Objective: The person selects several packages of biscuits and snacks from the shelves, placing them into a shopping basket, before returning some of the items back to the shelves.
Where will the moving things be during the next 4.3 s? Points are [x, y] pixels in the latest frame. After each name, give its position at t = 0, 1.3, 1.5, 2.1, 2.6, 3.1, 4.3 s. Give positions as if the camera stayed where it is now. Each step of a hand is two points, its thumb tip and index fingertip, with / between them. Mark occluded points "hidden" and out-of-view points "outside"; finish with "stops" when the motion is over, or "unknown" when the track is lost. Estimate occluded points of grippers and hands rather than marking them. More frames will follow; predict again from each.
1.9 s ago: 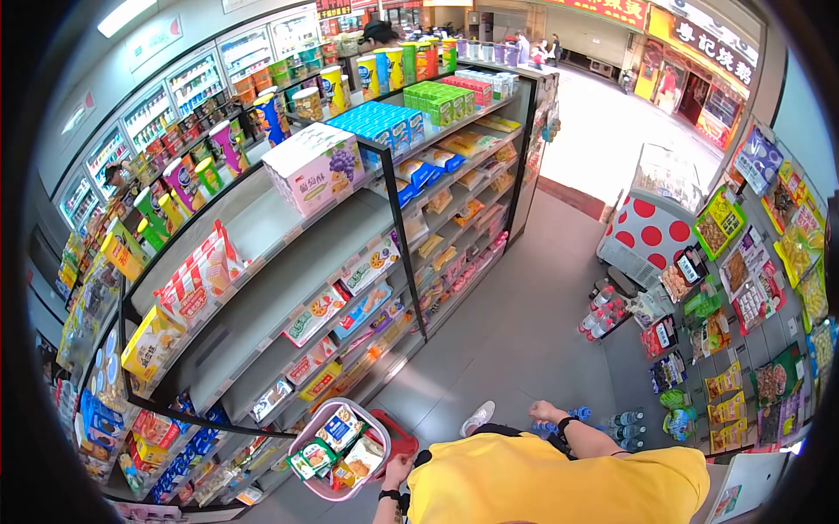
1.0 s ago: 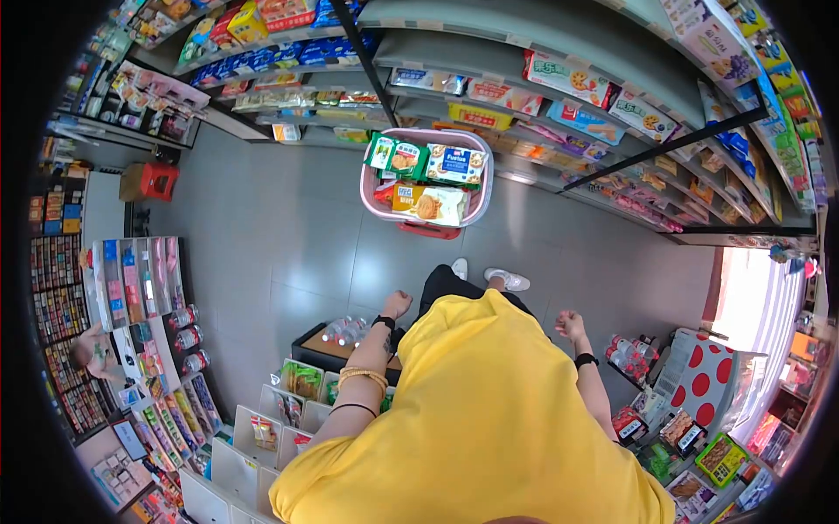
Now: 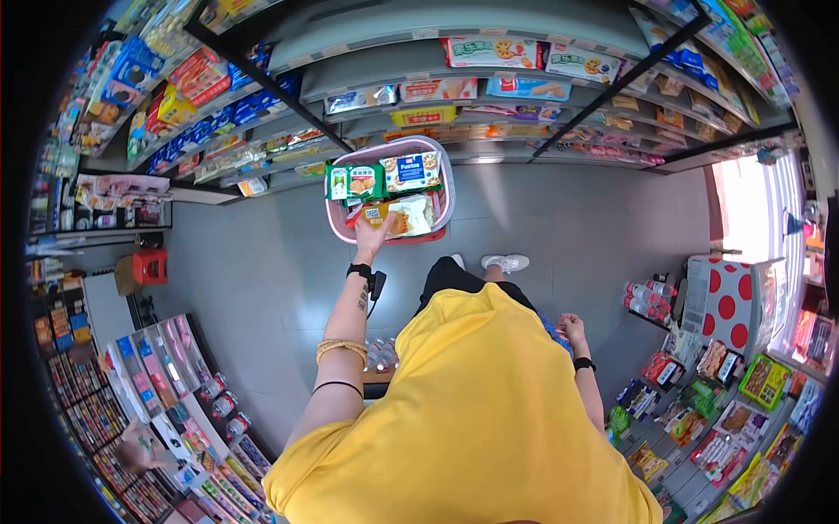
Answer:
yellow and white biscuit pack: [397, 216] [395, 218] [397, 221] [393, 248] [410, 212] [376, 111] [337, 74]
left hand: [393, 218]/[365, 213] [379, 222]/[367, 217] [374, 226]/[358, 218] [376, 257]/[362, 242] [379, 233]/[379, 227] [360, 283]/[369, 285] [409, 325]/[415, 327]
right hand: [563, 318]/[562, 315] [574, 339]/[572, 335] [573, 321]/[571, 317] [478, 232]/[475, 212] [445, 184]/[430, 169] [410, 96]/[405, 95] [369, 63]/[375, 53]

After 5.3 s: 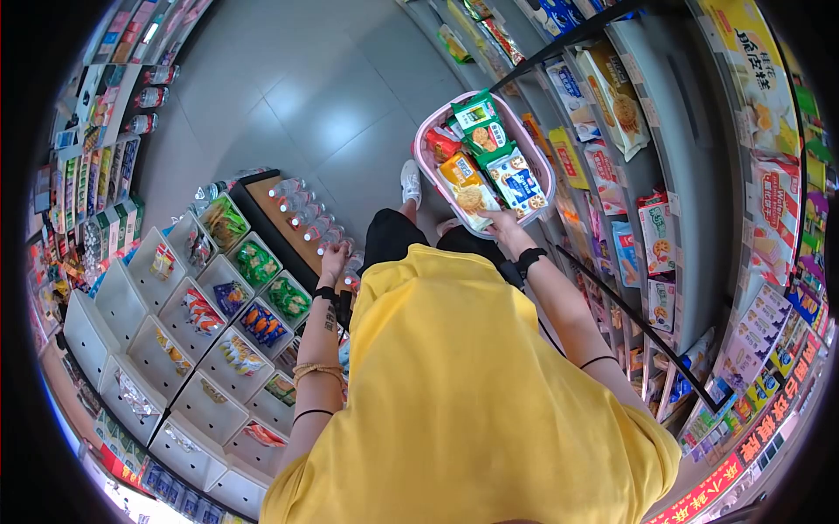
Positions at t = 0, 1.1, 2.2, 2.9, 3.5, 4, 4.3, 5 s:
yellow and white biscuit pack: [469, 191] [494, 187] [626, 105] [623, 100] stops
left hand: [346, 244]/[345, 247] [345, 223]/[344, 227] [349, 238]/[349, 241] [353, 241]/[349, 245] [352, 244]/[350, 248] [354, 249]/[352, 253] [351, 244]/[351, 248] [349, 238]/[348, 242]
right hand: [479, 212]/[486, 208] [519, 201]/[531, 188] [660, 151]/[653, 137] [659, 141]/[656, 128] [652, 140]/[655, 136] [646, 136]/[650, 131] [648, 136]/[643, 137] [648, 134]/[644, 127]

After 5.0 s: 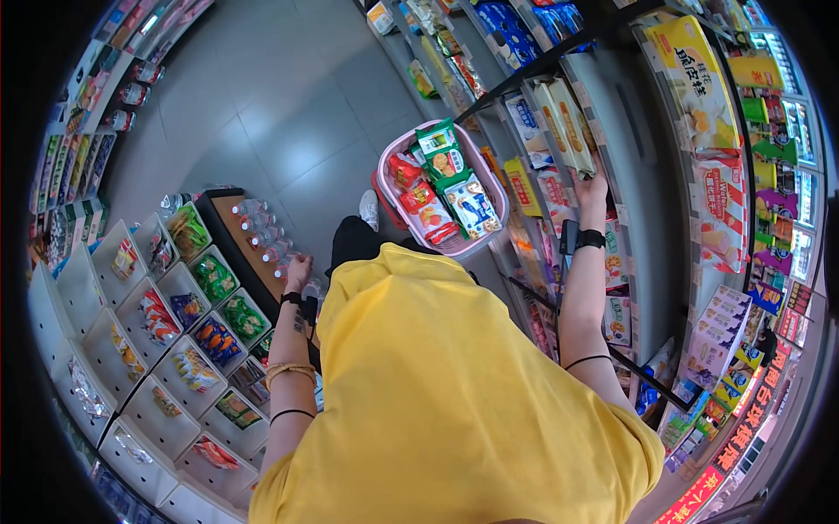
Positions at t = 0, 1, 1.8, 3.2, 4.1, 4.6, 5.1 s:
blue and white Fustua cookie pack: [472, 206] [472, 206] [472, 206] [472, 206] [475, 209] [469, 207] [476, 243]
left hand: [309, 255]/[308, 260] [315, 209]/[310, 213] [338, 221]/[331, 221] [326, 201]/[321, 199] [264, 216]/[262, 219] [256, 202]/[253, 204] [296, 189]/[290, 187]
right hand: [597, 155]/[593, 150] [613, 252]/[644, 218] [548, 348]/[549, 343] [418, 337]/[415, 339] [472, 219]/[489, 231] [471, 219]/[476, 228] [481, 259]/[488, 268]

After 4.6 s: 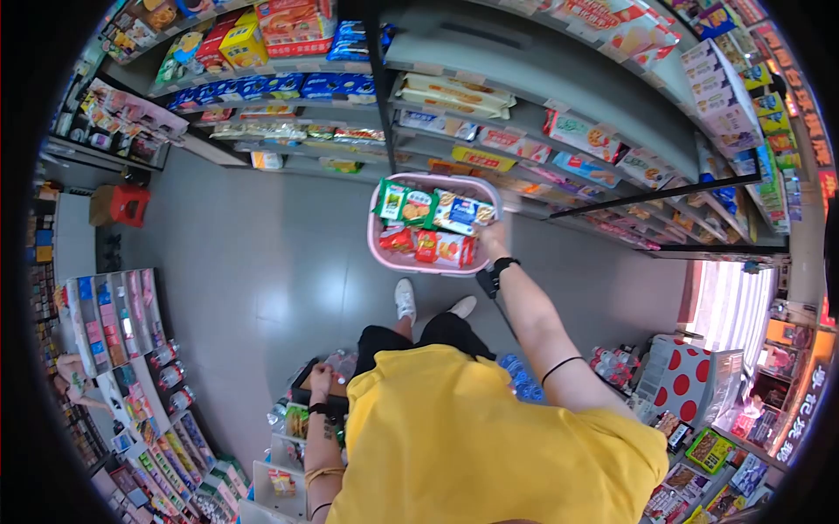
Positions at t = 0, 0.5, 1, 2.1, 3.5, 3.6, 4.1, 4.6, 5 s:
blue and white Fustua cookie pack: [464, 214] [491, 237] [537, 307] [653, 126] stops
left hand: [329, 365]/[329, 367] [345, 330]/[340, 332] [361, 294]/[355, 297] [412, 337]/[409, 340] [410, 281]/[403, 283] [412, 274]/[402, 274] [428, 275]/[412, 259] [424, 282]/[413, 269] [433, 282]/[420, 266]
right hand: [472, 223]/[482, 224] [503, 249]/[516, 247] [549, 317]/[560, 316] [671, 135]/[665, 139] [534, 353]/[533, 356] [537, 360]/[536, 362] [548, 334]/[548, 332] [543, 352]/[542, 353] [549, 342]/[547, 341]

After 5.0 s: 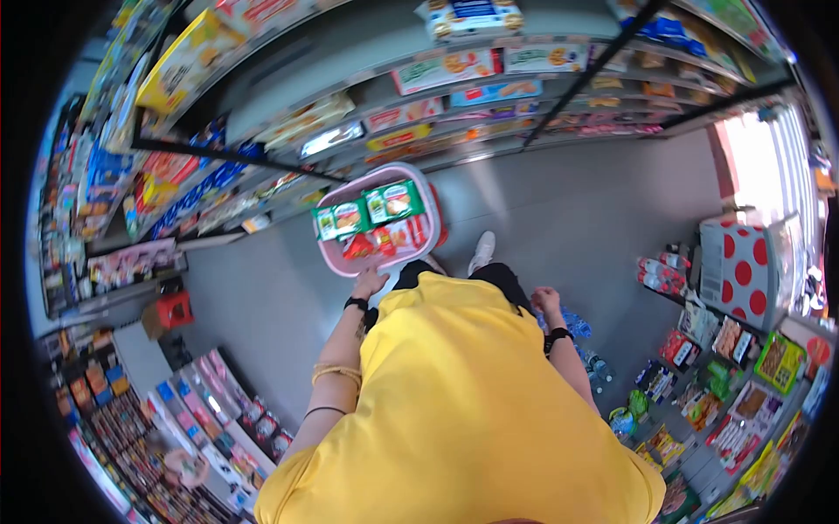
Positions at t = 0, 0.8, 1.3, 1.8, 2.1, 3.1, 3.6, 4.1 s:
red strawberry pastry pack: [358, 246] [358, 246] [364, 244] [366, 245] [362, 244] [395, 227] [592, 38] [577, 2]
left hand: [388, 276]/[376, 265] [361, 268]/[352, 258] [361, 254]/[346, 240] [363, 249]/[348, 235] [356, 252]/[347, 237] [359, 237]/[367, 225] [411, 223]/[414, 223] [409, 242]/[412, 244]
right hand: [536, 290]/[535, 288] [535, 290]/[534, 288] [529, 316]/[528, 314] [521, 335]/[521, 334] [515, 321]/[515, 319] [416, 222]/[412, 193] [633, 25]/[632, 20] outside

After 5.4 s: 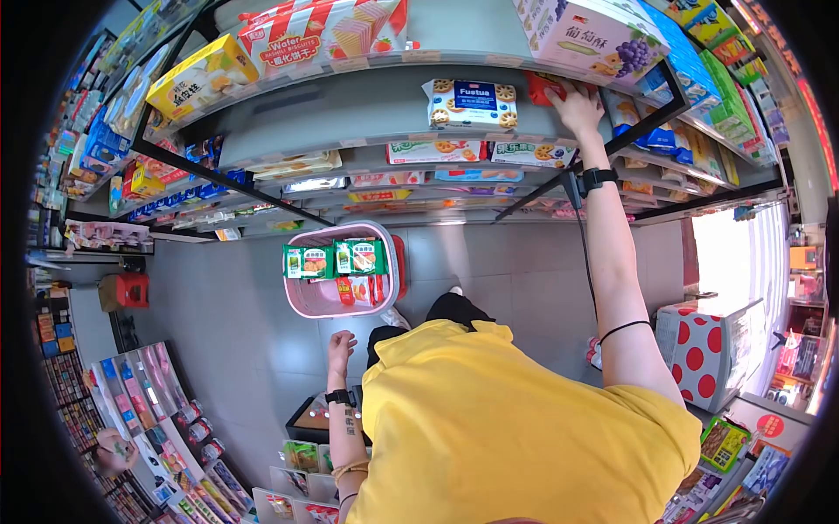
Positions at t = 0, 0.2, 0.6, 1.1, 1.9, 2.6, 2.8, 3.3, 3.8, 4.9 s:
left hand: [347, 333]/[349, 332] [348, 334]/[348, 334] [338, 333]/[334, 330] [348, 307]/[350, 298] [360, 300]/[364, 296] [351, 298]/[356, 278] [356, 298]/[359, 275] [344, 293]/[348, 289] [342, 295]/[347, 289] [340, 302]/[340, 290]
right hand: [548, 91]/[562, 76] [551, 91]/[566, 76] [482, 236]/[482, 232] [505, 360]/[503, 359] [474, 405]/[472, 403] [476, 396]/[477, 391] [477, 406]/[477, 401] [472, 397]/[473, 392] [459, 352]/[461, 344] [461, 372]/[466, 364]

